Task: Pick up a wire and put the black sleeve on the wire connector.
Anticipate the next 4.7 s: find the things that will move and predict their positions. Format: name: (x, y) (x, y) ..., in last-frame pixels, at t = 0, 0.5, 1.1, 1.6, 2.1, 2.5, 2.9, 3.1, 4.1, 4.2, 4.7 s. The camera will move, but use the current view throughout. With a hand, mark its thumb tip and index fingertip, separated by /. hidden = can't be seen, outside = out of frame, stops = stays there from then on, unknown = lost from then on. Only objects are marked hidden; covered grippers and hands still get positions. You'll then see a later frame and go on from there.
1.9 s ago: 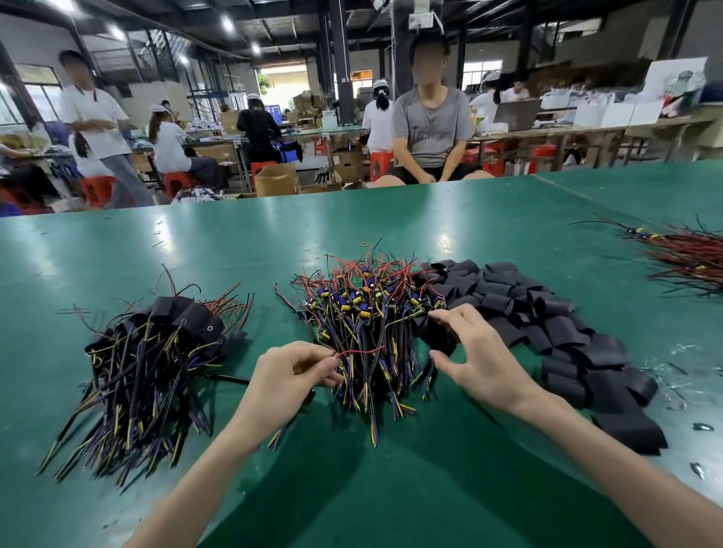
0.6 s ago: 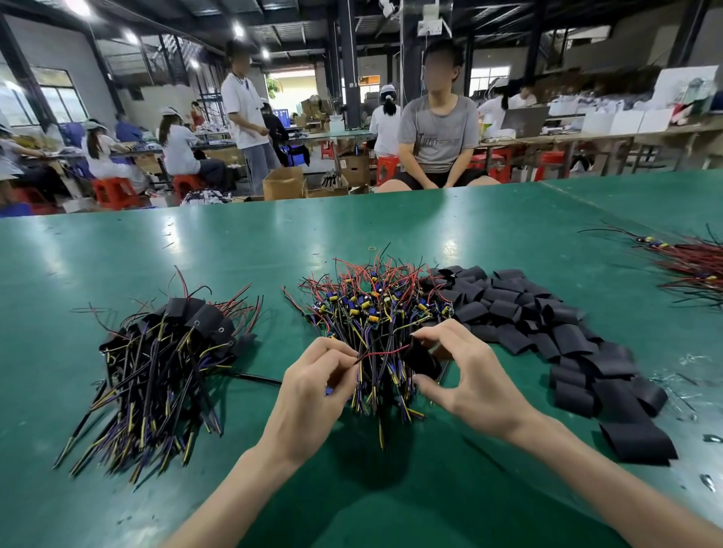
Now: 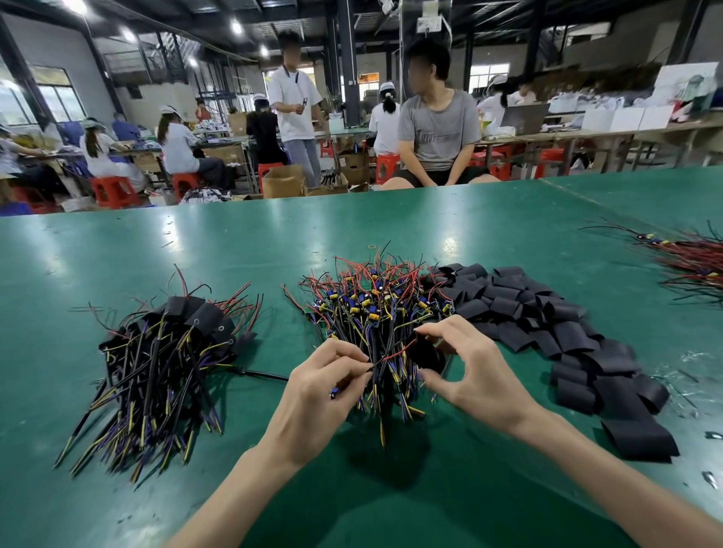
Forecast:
wire with connector board: (339, 384) (347, 382) (338, 381) (341, 382) (341, 383) (343, 386) (345, 386) (347, 389) (310, 422) (313, 422) (330, 368)
black sleeve: (427, 355) (413, 367) (413, 367) (410, 373) (407, 375) (408, 376) (405, 378) (402, 384) (408, 385) (408, 385) (421, 370)
left hand: (366, 371)/(367, 374) (377, 370)/(387, 369) (370, 370)/(375, 362) (371, 371)/(380, 366) (374, 372)/(374, 364) (377, 371)/(381, 364) (380, 373)/(381, 359) (379, 375)/(377, 350) (317, 446)/(332, 410) (315, 442)/(325, 415) (341, 381)/(330, 370)
right hand: (416, 369)/(411, 331) (411, 385)/(397, 345) (411, 385)/(399, 346) (408, 391)/(393, 349) (404, 390)/(387, 352) (402, 392)/(389, 352) (404, 393)/(385, 356) (403, 399)/(383, 363) (404, 398)/(388, 363) (405, 399)/(387, 364) (427, 386)/(406, 353)

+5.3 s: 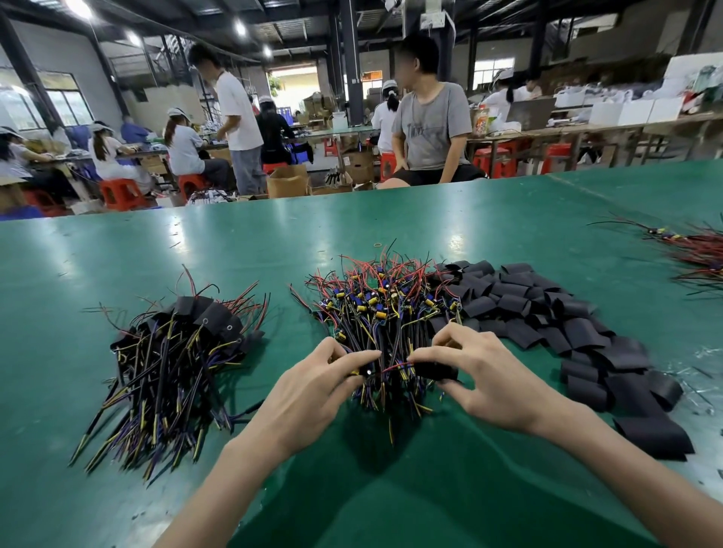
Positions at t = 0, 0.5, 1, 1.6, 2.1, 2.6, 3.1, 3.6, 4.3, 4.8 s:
wire with connector board: (365, 369) (378, 369) (380, 368) (384, 372) (387, 373) (392, 377) (388, 383) (381, 384) (174, 322) (194, 316)
black sleeve: (435, 368) (422, 371) (416, 374) (419, 375) (420, 378) (418, 376) (411, 385) (404, 386) (189, 307) (203, 306)
left hand: (367, 374)/(386, 345) (378, 381)/(377, 360) (384, 376)/(380, 358) (389, 380)/(384, 361) (392, 383)/(388, 366) (379, 377)/(386, 362) (383, 382)/(380, 377) (381, 379)/(386, 382) (168, 335)/(155, 319) (208, 329)/(210, 313)
right hand: (434, 377)/(403, 352) (421, 388)/(395, 333) (420, 387)/(400, 357) (420, 389)/(402, 362) (420, 390)/(400, 365) (419, 390)/(402, 362) (409, 398)/(393, 368) (406, 401)/(391, 369) (469, 347)/(486, 309) (474, 344)/(462, 318)

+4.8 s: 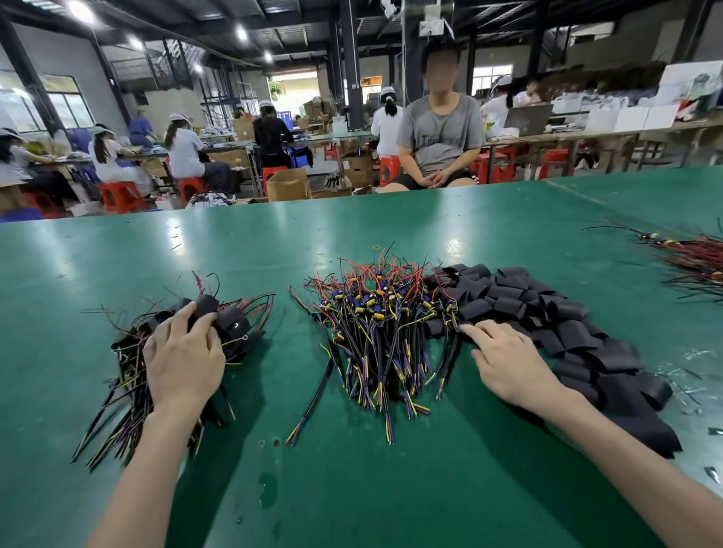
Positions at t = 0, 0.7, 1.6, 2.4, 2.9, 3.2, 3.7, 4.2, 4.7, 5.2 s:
wire with connector board: hidden (377, 296) (363, 209) (324, 349) (321, 351) (323, 354) (327, 361) (335, 358) (336, 367) (338, 369)
black sleeve: (469, 332) (465, 336) (463, 336) (450, 343) (446, 346) (444, 342) (431, 337) (407, 394) (420, 366) (427, 352)
left hand: (208, 330)/(210, 314) (389, 293)/(376, 299) (362, 213)/(374, 209) (334, 351)/(342, 348) (342, 342)/(346, 348) (343, 347)/(347, 354) (352, 354)/(349, 360) (364, 357)/(365, 355) stops
right hand: (470, 346)/(458, 320) (451, 347)/(456, 327) (445, 344)/(460, 330) (433, 355)/(442, 333) (430, 361)/(434, 338) (428, 357)/(432, 331) (416, 360)/(416, 330) (395, 410)/(397, 382) (407, 382)/(412, 358) (415, 371)/(415, 344)

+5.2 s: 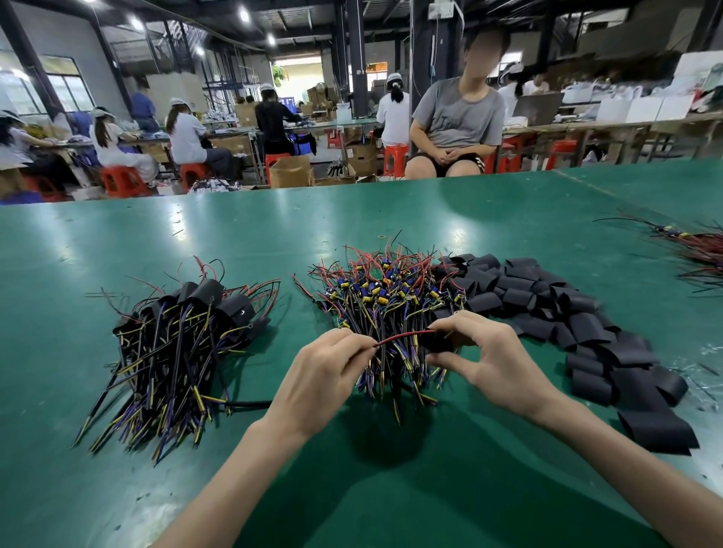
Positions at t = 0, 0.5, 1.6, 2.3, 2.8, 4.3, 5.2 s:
wire with connector board: (345, 357) (348, 360) (373, 355) (385, 355) (393, 365) (199, 308) (205, 309)
black sleeve: (437, 341) (436, 342) (440, 353) (416, 360) (414, 367) (211, 294) (216, 296)
left hand: (371, 350)/(373, 344) (373, 356)/(375, 349) (373, 361)/(377, 354) (375, 352)/(379, 359) (389, 364)/(392, 369) (203, 307)/(188, 294) (394, 291)/(372, 289)
right hand: (424, 361)/(424, 334) (423, 362)/(424, 335) (433, 374)/(433, 350) (410, 375)/(408, 347) (403, 384)/(401, 356) (506, 345)/(501, 309) (483, 339)/(482, 325)

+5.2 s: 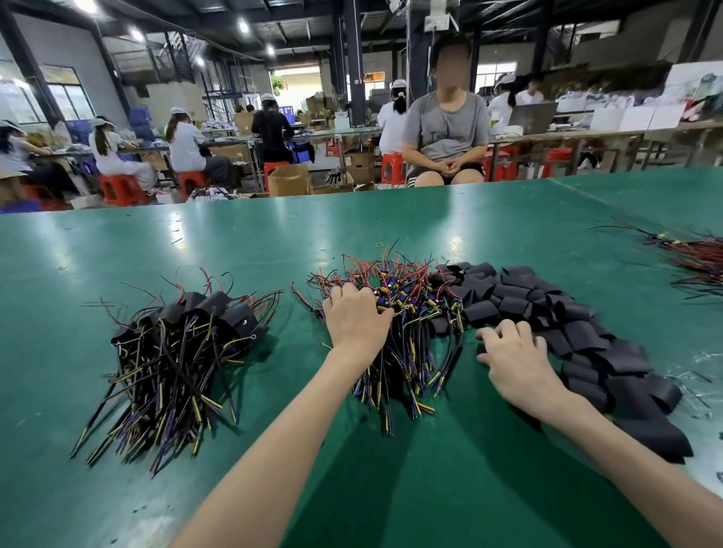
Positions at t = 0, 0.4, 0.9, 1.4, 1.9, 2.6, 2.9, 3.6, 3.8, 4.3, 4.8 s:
wire with connector board: (377, 307) (363, 219) (337, 328) (342, 333) (349, 339) (386, 355) (393, 365) (395, 363) (394, 364) (397, 370) (396, 376)
black sleeve: (488, 343) (484, 349) (468, 338) (460, 341) (465, 335) (425, 359) (420, 367) (421, 369) (422, 370) (422, 375) (413, 377)
left hand: (392, 300)/(369, 298) (367, 230)/(367, 217) (330, 336)/(339, 320) (333, 340)/(345, 323) (332, 344)/(355, 327) (382, 364)/(384, 342) (389, 370)/(393, 350) (389, 368)/(392, 352) (390, 370)/(391, 354) (393, 374)/(399, 356) (398, 381)/(404, 361)
right hand: (480, 348)/(479, 333) (475, 352)/(480, 337) (457, 347)/(460, 318) (442, 356)/(448, 327) (445, 345)/(455, 320) (425, 376)/(418, 338) (418, 383)/(407, 346) (414, 385)/(404, 347) (414, 384)/(406, 340) (414, 386)/(417, 360) (416, 389)/(429, 384)

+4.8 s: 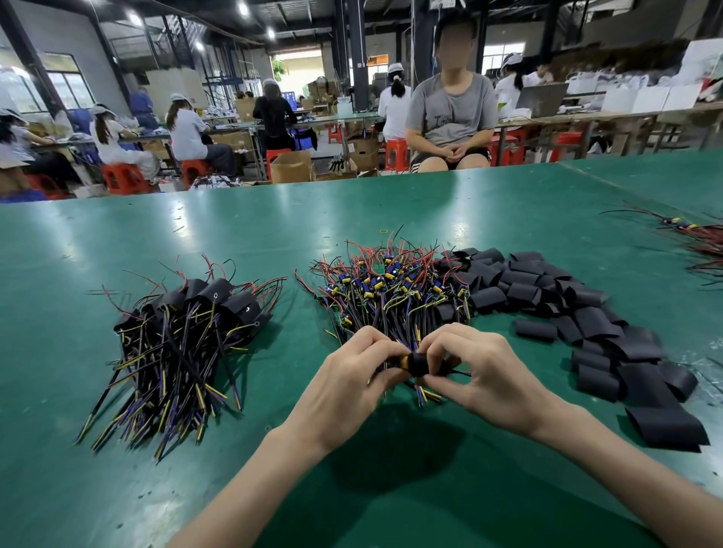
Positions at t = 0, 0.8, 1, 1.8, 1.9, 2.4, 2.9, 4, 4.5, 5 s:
wire with connector board: (402, 363) (400, 358) (398, 362) (178, 297) (179, 299) (180, 308) hidden hidden hidden hidden
black sleeve: (420, 364) (417, 358) (413, 362) (192, 285) (191, 286) (190, 293) stops
wire with connector board: hidden hidden hidden hidden hidden hidden (376, 289) (352, 231) (342, 330) (352, 342)
black sleeve: (488, 298) (488, 298) (488, 298) (488, 298) (488, 298) (488, 298) (493, 315) (491, 307) (465, 327) (469, 324)
left hand: (404, 369)/(410, 348) (395, 357)/(395, 364) (398, 360)/(395, 367) (185, 299)/(176, 298) (186, 308)/(173, 305) (283, 297)/(273, 282) (394, 285)/(369, 297) (355, 235)/(359, 229) (349, 337)/(353, 320) (358, 349)/(366, 331)
right hand: (423, 376)/(436, 371) (416, 369)/(435, 368) (412, 375)/(431, 374) (504, 333)/(513, 298) (504, 337)/(507, 302) (488, 328)/(477, 297) (481, 327)/(482, 314) (473, 312)/(488, 293) (467, 343)/(453, 314) (455, 336)/(456, 310)

